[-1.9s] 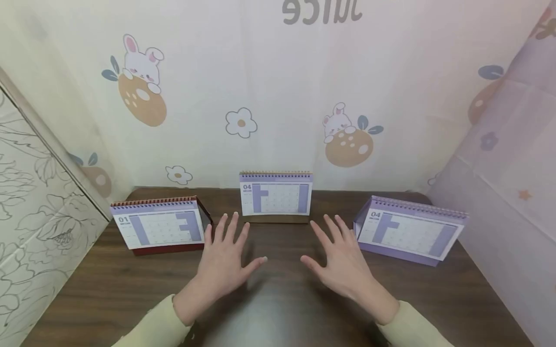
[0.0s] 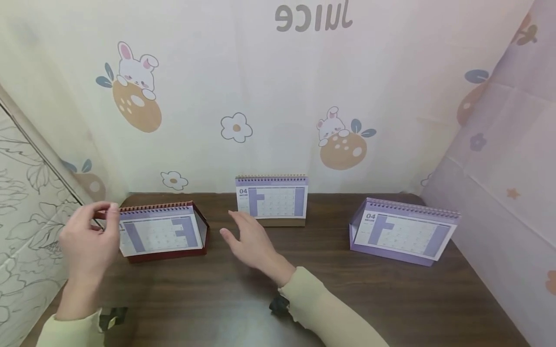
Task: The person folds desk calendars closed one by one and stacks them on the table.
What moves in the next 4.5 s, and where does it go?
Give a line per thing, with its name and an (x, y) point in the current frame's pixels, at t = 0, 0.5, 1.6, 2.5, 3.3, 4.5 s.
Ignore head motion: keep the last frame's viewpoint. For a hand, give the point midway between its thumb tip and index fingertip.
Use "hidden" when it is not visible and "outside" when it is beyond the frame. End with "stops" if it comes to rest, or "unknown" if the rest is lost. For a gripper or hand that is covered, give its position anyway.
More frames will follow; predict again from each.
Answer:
left hand: (118, 206) (99, 209) (108, 215) (106, 213) (115, 205) (95, 198)
right hand: (232, 221) (210, 218) (202, 215) (202, 211) (198, 204) (195, 200)

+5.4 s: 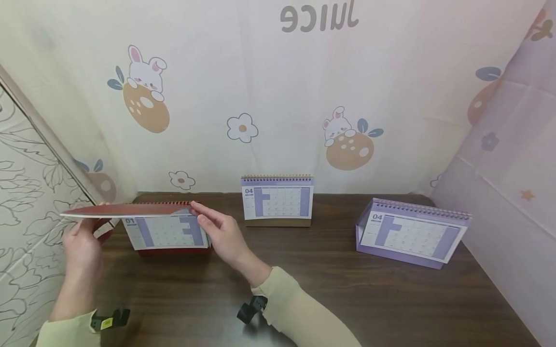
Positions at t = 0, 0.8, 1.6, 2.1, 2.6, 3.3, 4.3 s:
red 2027 desk calendar: (163, 227) (155, 233) (163, 233) (166, 231) (166, 230) (168, 232) (187, 243)
left hand: (103, 205) (112, 224) (128, 225) (129, 225) (129, 221) (131, 226) (148, 236)
right hand: (200, 210) (202, 222) (208, 224) (208, 221) (209, 218) (210, 221) (236, 231)

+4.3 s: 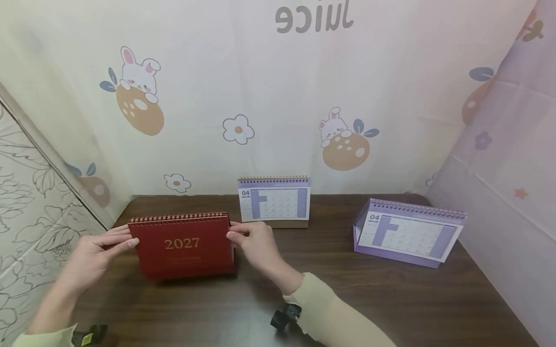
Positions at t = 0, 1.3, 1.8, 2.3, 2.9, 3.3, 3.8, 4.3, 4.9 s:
red 2027 desk calendar: (183, 247) (287, 258) (289, 263) (289, 262) (290, 263) (290, 263) (290, 261) (290, 259) (291, 250)
left hand: (143, 240) (253, 250) (256, 254) (256, 260) (256, 268) (255, 275) (255, 279) (254, 278) (254, 268)
right hand: (233, 233) (340, 251) (342, 259) (344, 263) (341, 270) (337, 273) (339, 279) (339, 279) (341, 269)

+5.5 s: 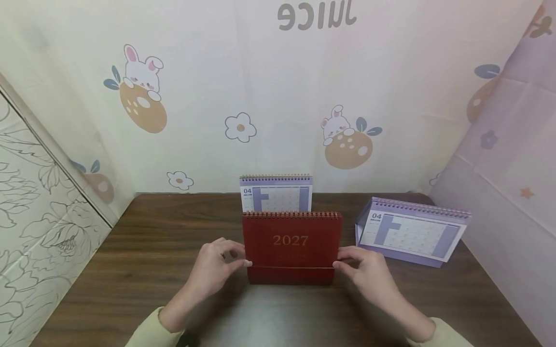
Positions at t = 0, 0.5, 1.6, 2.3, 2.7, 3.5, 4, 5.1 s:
red 2027 desk calendar: (291, 248) (289, 250) (287, 273) (287, 276) stops
left hand: (257, 262) (256, 257) (261, 274) (257, 274) (258, 272) (288, 299) (289, 303) (287, 291)
right hand: (343, 265) (340, 265) (336, 278) (337, 277) (336, 277) (309, 296) (309, 304) (311, 287)

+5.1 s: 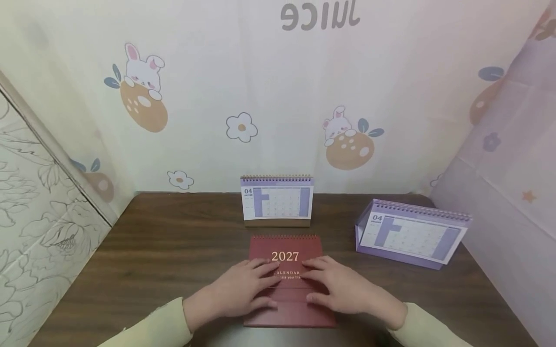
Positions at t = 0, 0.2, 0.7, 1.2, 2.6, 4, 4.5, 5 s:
red 2027 desk calendar: (288, 280) (287, 280) (287, 279) (286, 279) (277, 279) (180, 277) (162, 280) (160, 282)
left hand: (287, 292) (276, 280) (261, 276) (263, 275) (254, 269) unknown
right hand: (311, 288) (318, 277) (333, 281) (333, 284) (328, 286) (226, 283) (207, 283) (208, 283)

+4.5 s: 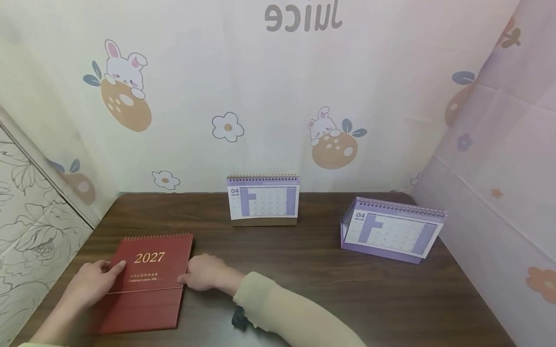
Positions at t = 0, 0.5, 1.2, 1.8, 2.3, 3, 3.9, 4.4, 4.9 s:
left hand: (120, 264) (118, 262) (186, 232) (228, 190) (237, 179) (239, 184) (241, 181) stops
right hand: (193, 284) (195, 284) (231, 252) (304, 209) (318, 182) (307, 188) (312, 186) (311, 183) (311, 180)

